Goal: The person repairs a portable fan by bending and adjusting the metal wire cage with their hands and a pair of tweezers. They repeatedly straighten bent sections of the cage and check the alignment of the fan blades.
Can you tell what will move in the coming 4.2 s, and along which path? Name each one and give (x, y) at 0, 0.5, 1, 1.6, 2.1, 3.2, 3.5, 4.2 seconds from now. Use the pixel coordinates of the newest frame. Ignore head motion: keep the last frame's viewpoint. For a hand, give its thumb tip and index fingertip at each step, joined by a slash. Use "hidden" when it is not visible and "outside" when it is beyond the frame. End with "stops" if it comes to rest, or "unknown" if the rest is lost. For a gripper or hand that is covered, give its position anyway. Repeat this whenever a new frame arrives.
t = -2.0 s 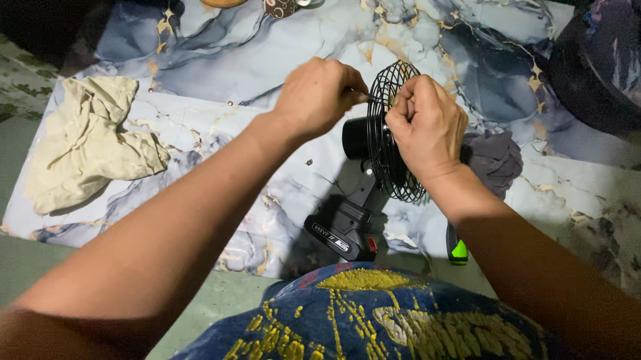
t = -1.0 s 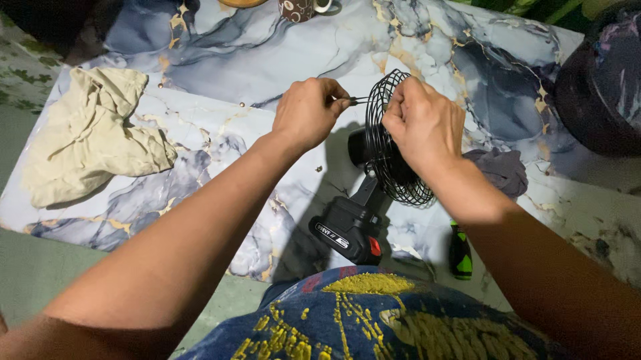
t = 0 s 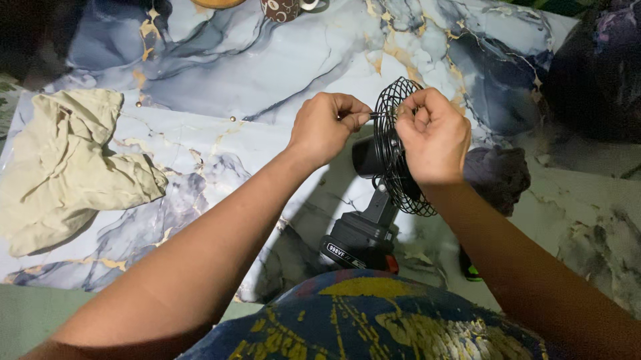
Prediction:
black cordless fan with wire cage: (389, 175) (389, 174) (387, 170) (397, 169) (401, 167) (382, 177) (382, 177) (376, 176)
metal tweezers: (363, 116) (352, 119) (321, 100) (352, 85) hidden (332, 109) (321, 105) (335, 107)
small metal nut: hidden hidden (360, 95) hidden hidden (374, 108) (385, 110) (385, 106)
left hand: (363, 118)/(365, 113) (361, 121)/(361, 115) (320, 102)/(321, 105) (354, 100)/(353, 90) (357, 95)/(366, 92) (355, 108)/(362, 114) (354, 110)/(356, 120) (332, 107)/(331, 108)
right hand: (402, 111)/(407, 112) (421, 116)/(424, 107) (379, 143)/(425, 107) (417, 170)/(445, 136) (436, 145)/(442, 122) (380, 116)/(379, 98) (396, 115)/(392, 103) (398, 104)/(391, 97)

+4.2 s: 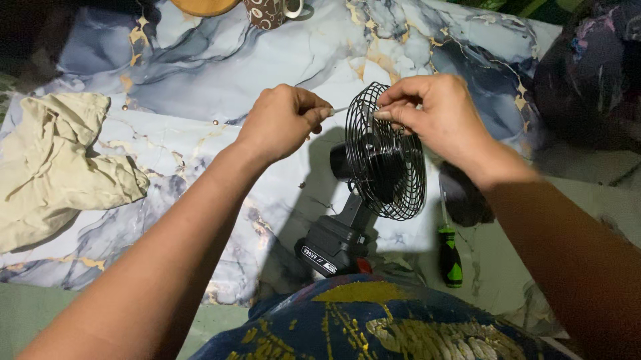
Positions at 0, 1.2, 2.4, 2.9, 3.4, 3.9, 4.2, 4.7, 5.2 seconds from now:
metal tweezers: (329, 112) (328, 107) (336, 103) (332, 105) (324, 108) (322, 111) (325, 108) (320, 117) (339, 101)
left hand: (326, 112)/(325, 113) (331, 113)/(321, 109) (341, 112)/(345, 102) (337, 116)/(340, 103) (335, 118)/(337, 107) (332, 120)/(335, 107) (331, 118)/(336, 104) (324, 126)/(325, 115) (329, 98)/(334, 95)
right hand: (388, 109)/(382, 102) (373, 107)/(374, 100) (380, 108)/(374, 100) (377, 108)/(372, 97) (374, 107)/(366, 97) (370, 107)/(366, 101) stops

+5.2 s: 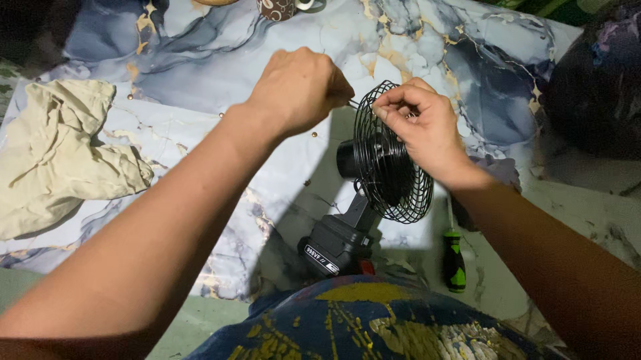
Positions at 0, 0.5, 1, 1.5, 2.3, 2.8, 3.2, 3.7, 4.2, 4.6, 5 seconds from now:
black cordless fan with wire cage: (375, 177) (375, 177) (374, 178) (375, 178) (375, 178) (370, 166) (375, 167) (372, 170) (396, 183) (396, 176) (361, 161)
metal tweezers: (350, 102) (339, 108) (338, 112) (335, 116) (312, 105) (338, 115) (343, 114) (338, 115) (387, 137) (362, 124) (335, 110)
left hand: (340, 99)/(345, 95) (332, 112)/(342, 104) (351, 121)/(352, 110) (347, 121)/(349, 116) (314, 109)/(310, 113) (336, 125)/(338, 133) (346, 125)/(343, 131) (339, 114)/(352, 127) (383, 145)/(385, 159) (388, 133)/(377, 150) (358, 128)/(344, 136)
right hand: (381, 109)/(379, 105) (382, 113)/(380, 107) (382, 115)/(380, 108) (394, 107)/(385, 93) (430, 116)/(423, 109) (422, 129)/(419, 116) (411, 135)/(412, 116) (396, 164)/(400, 143) (396, 205)/(434, 172) (390, 197)/(419, 162) (396, 193)/(396, 180)

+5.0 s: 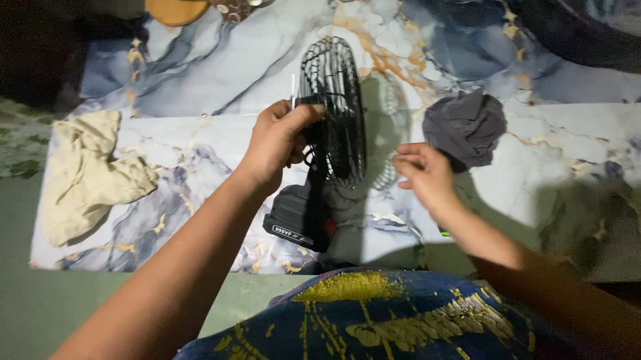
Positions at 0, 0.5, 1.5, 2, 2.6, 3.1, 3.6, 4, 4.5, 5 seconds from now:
black cordless fan with wire cage: (322, 145) (298, 148) (284, 144) (323, 124) (357, 123) (372, 122) (418, 111) (416, 108) (413, 122) (409, 117)
metal tweezers: (293, 95) (259, 88) (215, 83) (261, 117) (297, 143) (306, 144) (292, 129) (305, 146) (315, 130) (311, 139)
left hand: (320, 109)/(312, 120) (270, 93)/(271, 110) (214, 80)/(239, 97) (256, 109)/(280, 113) (307, 134)/(320, 148) (316, 143)/(325, 148) (304, 135)/(319, 126) (319, 147)/(331, 145) (331, 136)/(335, 131) (332, 143)/(335, 125)
right hand: (397, 165)/(398, 150) (378, 138)/(373, 131) (372, 133)/(364, 131) (400, 77)/(405, 62) (371, 156)/(390, 119) (376, 171)/(375, 157) (417, 172)/(408, 175) (412, 167)/(433, 156) (406, 183)/(404, 169) (403, 179)/(398, 170)

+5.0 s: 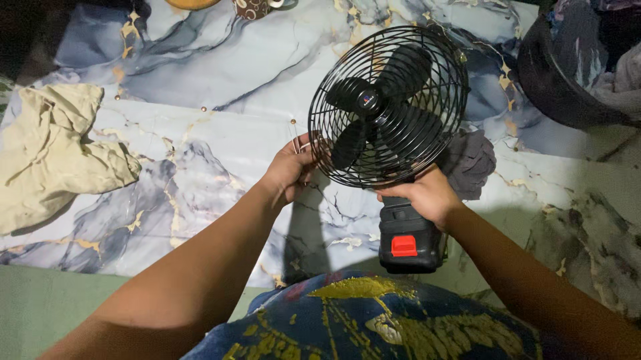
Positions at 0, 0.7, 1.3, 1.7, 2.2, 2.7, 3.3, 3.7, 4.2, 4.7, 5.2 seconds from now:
black cordless fan with wire cage: (393, 136) (387, 127) (401, 125) (399, 132) (353, 148) (293, 145) (301, 143) (304, 150) (328, 155) (335, 156) (338, 154)
metal tweezers: (296, 144) (284, 137) (291, 123) (289, 142) hidden hidden hidden hidden hidden (315, 95) (313, 98)
left hand: (316, 151)/(321, 134) (307, 138)/(308, 124) (311, 130)/(314, 127) (306, 136)/(312, 137) (281, 122)/(297, 134) (224, 123)/(228, 126) (229, 117)/(232, 119) (286, 100)/(272, 96) (354, 104)/(303, 102) (337, 100)/(328, 108) (326, 102)/(326, 108)
right hand: (382, 191)/(379, 183) (372, 187)/(370, 179) (386, 187)/(381, 178) (383, 191)/(381, 180) (344, 204)/(342, 189) (347, 170)/(347, 165) (347, 150)/(345, 140) (384, 126)/(385, 119) (365, 120)/(364, 114) (382, 107)/(383, 96) (379, 105)/(380, 95)

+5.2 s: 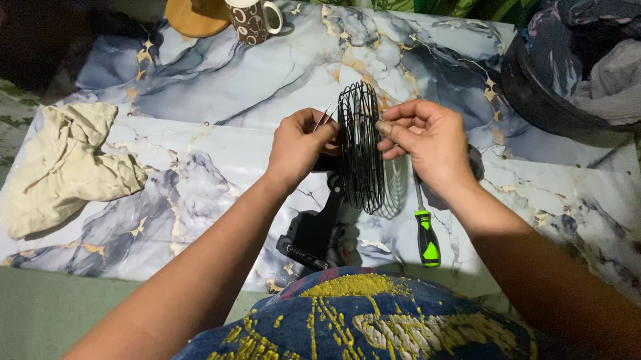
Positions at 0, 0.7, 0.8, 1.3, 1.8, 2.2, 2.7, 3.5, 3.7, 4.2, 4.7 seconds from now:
metal tweezers: (322, 121) (320, 120) (320, 120) (319, 120) (321, 122) (318, 121) (317, 122) (312, 112) (316, 115) (322, 122) (328, 121)
left hand: (334, 124)/(334, 130) (342, 129)/(332, 127) (340, 129)/(332, 128) (345, 131)/(329, 130) (348, 143)/(327, 131) (343, 136)/(328, 129) (347, 138)/(329, 127) (334, 135)/(319, 118) (344, 140)/(326, 118) (352, 152)/(332, 120) (353, 158)/(328, 120)
right hand: (384, 126)/(384, 117) (377, 137)/(378, 126) (372, 149)/(373, 139) (389, 132)/(386, 121) (379, 131)/(380, 120) (388, 131)/(387, 127) (369, 151)/(372, 148) (389, 142)/(387, 142) (366, 153)/(369, 152) (365, 160)/(378, 158) (369, 163)/(381, 157)

